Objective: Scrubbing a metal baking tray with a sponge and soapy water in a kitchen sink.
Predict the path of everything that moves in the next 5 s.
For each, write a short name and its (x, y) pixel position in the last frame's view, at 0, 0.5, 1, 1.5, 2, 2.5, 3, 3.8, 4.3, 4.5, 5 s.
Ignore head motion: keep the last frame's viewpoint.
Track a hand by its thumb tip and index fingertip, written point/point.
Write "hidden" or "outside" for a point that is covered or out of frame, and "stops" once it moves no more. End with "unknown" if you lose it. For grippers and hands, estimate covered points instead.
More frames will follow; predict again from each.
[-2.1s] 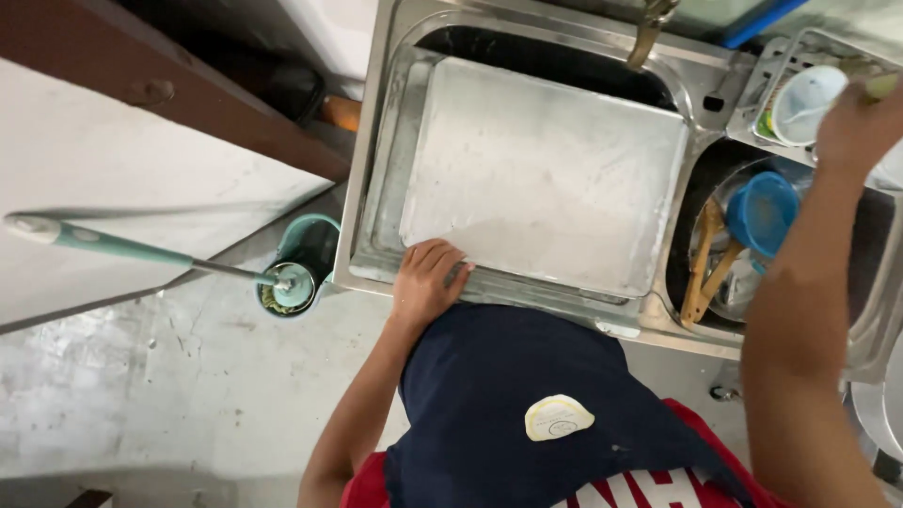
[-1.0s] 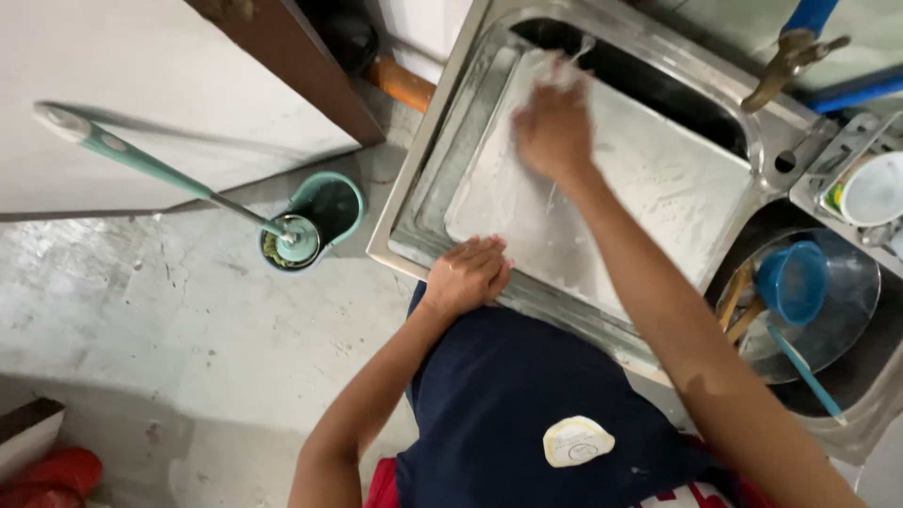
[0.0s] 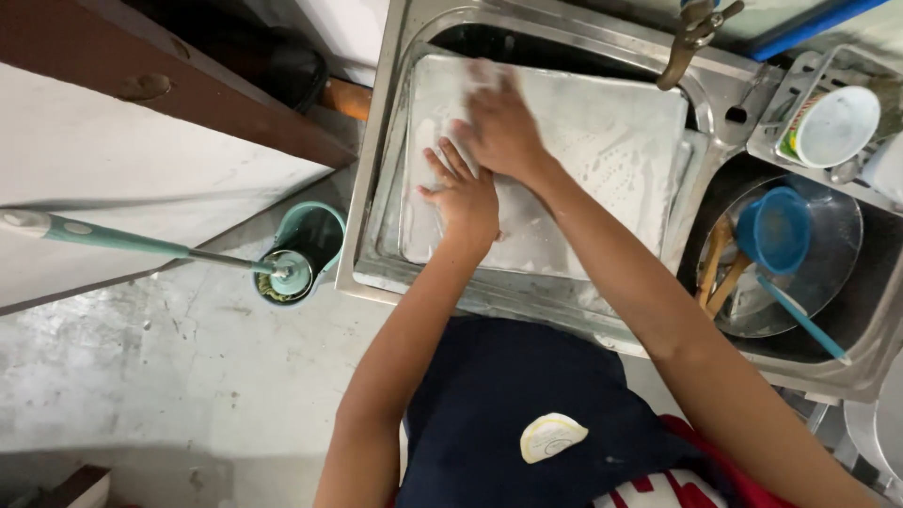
yellow sponge: (484, 76) (548, 82) (580, 107) (673, 152) (648, 274) (693, 151) (644, 284) (606, 276) (639, 127) (603, 186) (603, 144)
silver metal baking tray: (543, 167) (538, 169) (543, 177) (541, 181) (537, 187) (540, 191) (539, 194) (534, 194) (533, 196) (536, 191) (544, 178)
left hand: (496, 237)/(477, 163) (495, 242)/(473, 144) (496, 242)/(481, 147) (496, 249)/(481, 149) (493, 251)/(479, 149) (495, 256)/(484, 154) (488, 256)/(483, 152) (477, 252)/(480, 154) (485, 255)/(483, 154) stops
right hand: (456, 125)/(470, 103) (524, 118)/(532, 97) (554, 140)/(568, 117) (651, 181)/(665, 155) (618, 298)/(641, 279) (640, 183)/(676, 171) (623, 325)/(633, 294) (592, 318)/(592, 281) (612, 171)/(623, 131) (588, 225)/(600, 213) (581, 187)/(586, 152)

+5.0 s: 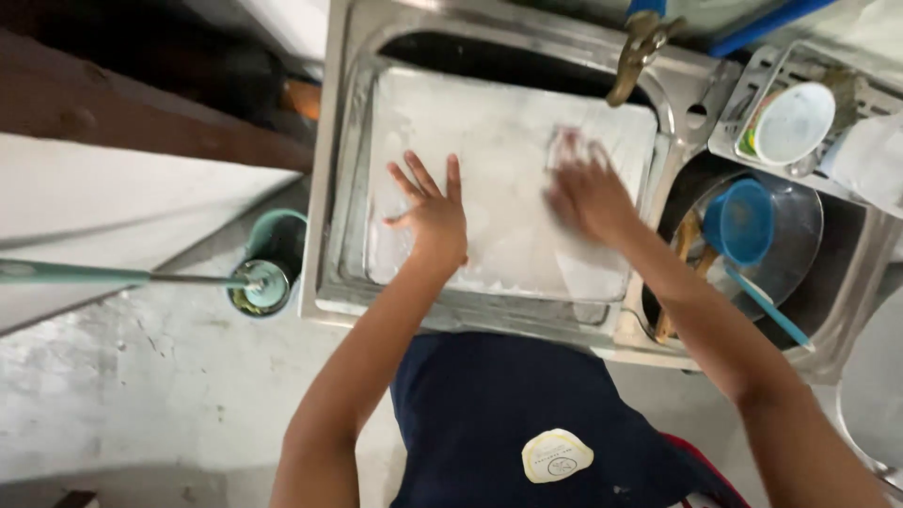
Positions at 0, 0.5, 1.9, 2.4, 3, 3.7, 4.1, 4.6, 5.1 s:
yellow sponge: (569, 147) (534, 254) (539, 265) (512, 90) (510, 232) (476, 226) (466, 108) (447, 137) (447, 245)
silver metal baking tray: (511, 186) (505, 187) (503, 179) (493, 177) (499, 179) (498, 177) (495, 175) (502, 174) (495, 168)
left hand: (458, 267)/(449, 158) (458, 265)/(446, 153) (467, 258)/(460, 186) (521, 315)/(486, 271) (535, 313)/(487, 266) (568, 317)/(529, 277) (556, 316)/(530, 273) (563, 315)/(528, 275) (555, 313)/(536, 287)
right hand: (550, 193)/(552, 156) (531, 290)/(519, 258) (546, 305)/(523, 271) (506, 150)/(509, 128) (513, 262)/(505, 241) (488, 251)/(476, 232) (465, 157)/(461, 123) (456, 169)/(452, 151) (468, 278)/(455, 255)

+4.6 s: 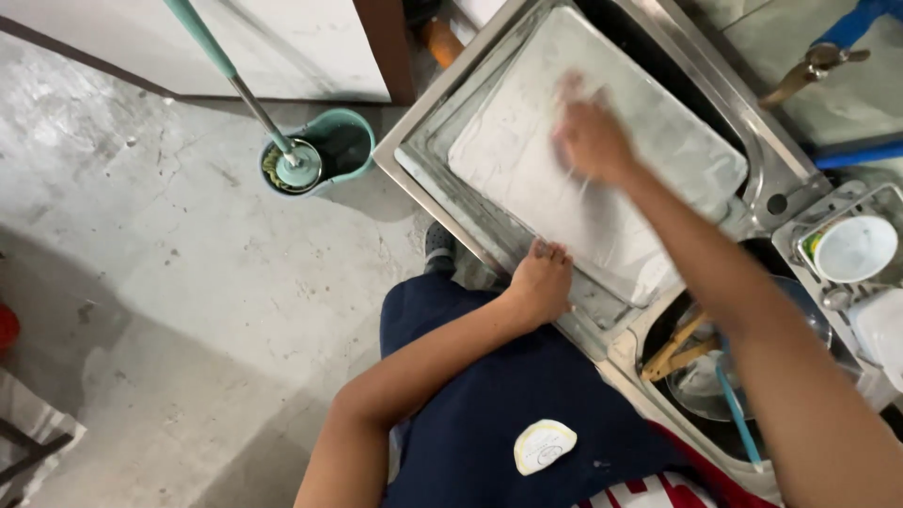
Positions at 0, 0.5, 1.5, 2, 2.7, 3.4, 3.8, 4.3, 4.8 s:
yellow sponge: (577, 93) (515, 184) (473, 137) (491, 88) (454, 171) (589, 253) (664, 200) (651, 77) (631, 91)
silver metal baking tray: (597, 155) (591, 149) (579, 157) (581, 161) (592, 158) (602, 133) stops
left hand: (568, 304)/(560, 254) (561, 299)/(556, 271) (555, 329)/(557, 293) (554, 324)/(548, 278) (566, 329)/(543, 300) (477, 180)/(470, 123) (519, 206)/(524, 126) (521, 207)/(525, 125) (524, 196)/(531, 123)
right hand: (566, 125)/(571, 109) (516, 220)/(515, 198) (468, 186)/(474, 158) (463, 143)/(484, 109) (455, 186)/(447, 179) (577, 275)/(570, 260) (651, 212)/(646, 223) (612, 94)/(614, 97) (589, 110)/(611, 97)

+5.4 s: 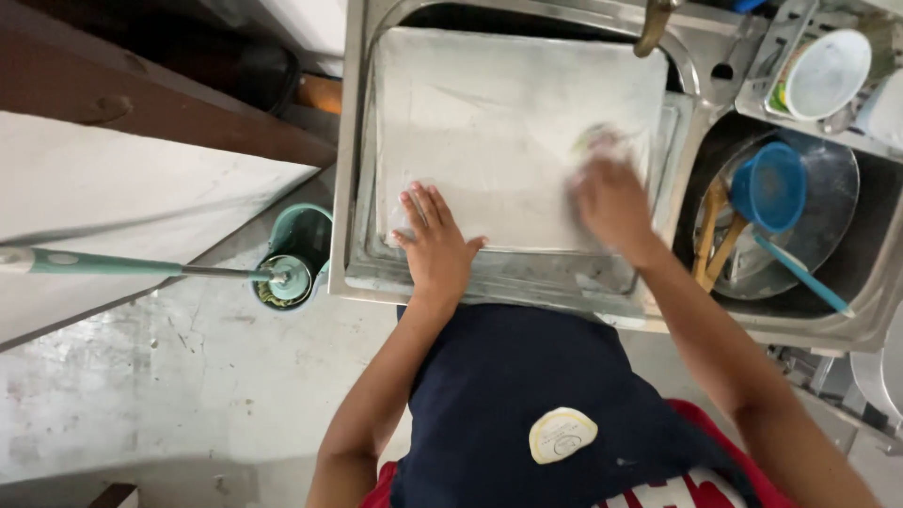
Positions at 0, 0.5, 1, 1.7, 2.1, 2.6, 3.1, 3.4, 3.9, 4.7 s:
yellow sponge: (598, 145) (514, 189) (489, 188) (497, 124) (592, 193) (678, 226) (661, 225) (666, 227) (719, 226) (831, 392)
silver metal baking tray: (519, 141) (522, 146) (520, 142) (533, 146) (549, 168) (571, 166) (556, 172) (564, 174) (592, 197) (816, 316)
left hand: (484, 243)/(431, 188) (482, 246)/(426, 190) (481, 242)/(418, 188) (484, 238)/(428, 192) (483, 241)/(432, 199) (423, 171)/(402, 148) (405, 153)/(382, 141) (410, 146)/(400, 142) (398, 180)/(399, 178) (572, 218)/(554, 247)
right hand: (567, 185)/(581, 171) (499, 229)/(501, 203) (479, 226)/(479, 190) (488, 170)/(490, 148) (593, 204)/(592, 183) (659, 230)/(674, 219) (656, 226)/(665, 228) (659, 230)/(668, 229) (709, 218)/(719, 203) (813, 401)/(811, 367)

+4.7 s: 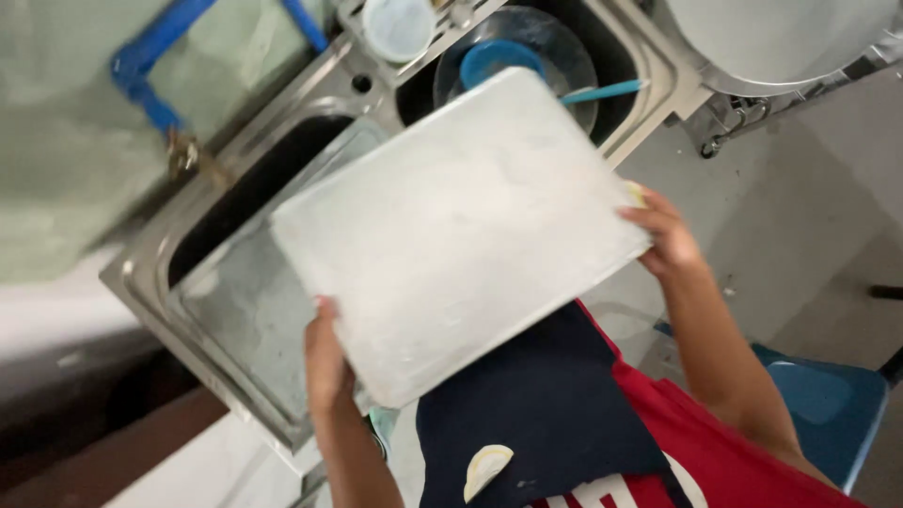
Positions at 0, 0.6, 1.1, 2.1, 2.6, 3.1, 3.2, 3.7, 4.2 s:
yellow sponge: (635, 193) (828, 176) (769, 128) (559, 176) (362, 35) (319, 24) (296, 44) (359, 139) (390, 159)
silver metal baking tray: (460, 234) (819, 29) (718, 30) (600, 137) stops
grey-green rimmed tray: (254, 317) (254, 317) (254, 317) (254, 317) (254, 317) (218, 370) (214, 369) (197, 379) (205, 375)
left hand: (318, 303)/(347, 320) (336, 264)/(379, 259) (363, 312)/(394, 293) (318, 472)/(331, 455) (294, 432)/(310, 420) (280, 453)/(303, 436) (274, 457)/(300, 442) (233, 459)/(261, 455) (241, 449)/(272, 444)
right hand: (627, 216)/(610, 187) (848, 155)/(869, 135) (760, 129)/(783, 116) (570, 164)/(546, 155) (372, 34)/(362, 21) (331, 20)/(322, 8) (304, 46)/(287, 36) (361, 141)/(351, 123) (390, 148)/(378, 134)

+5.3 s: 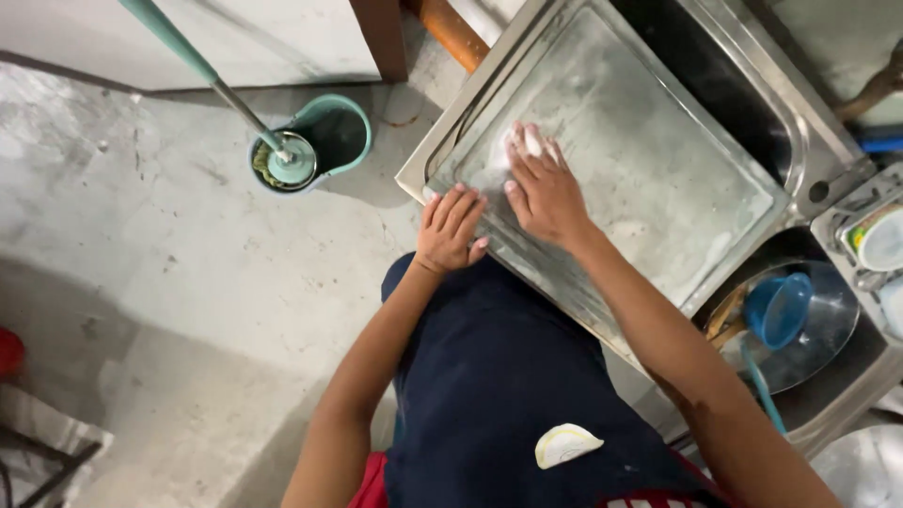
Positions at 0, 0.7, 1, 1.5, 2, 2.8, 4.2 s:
yellow sponge: (528, 144) (600, 31) (598, 29) (593, 25) (588, 20) (536, 56) (470, 157)
left hand: (491, 234)/(485, 194) (491, 238)/(487, 205) (492, 238)/(489, 204) (492, 239)/(492, 206) (490, 246)/(490, 208) (493, 231)/(491, 199) (493, 213)/(474, 182)
right hand: (515, 179)/(510, 142) (578, 60)/(582, 25) (601, 19)/outside (591, 23)/(587, 10) (576, 78)/(565, 59) (555, 87)/(545, 65) (484, 171)/(468, 163)

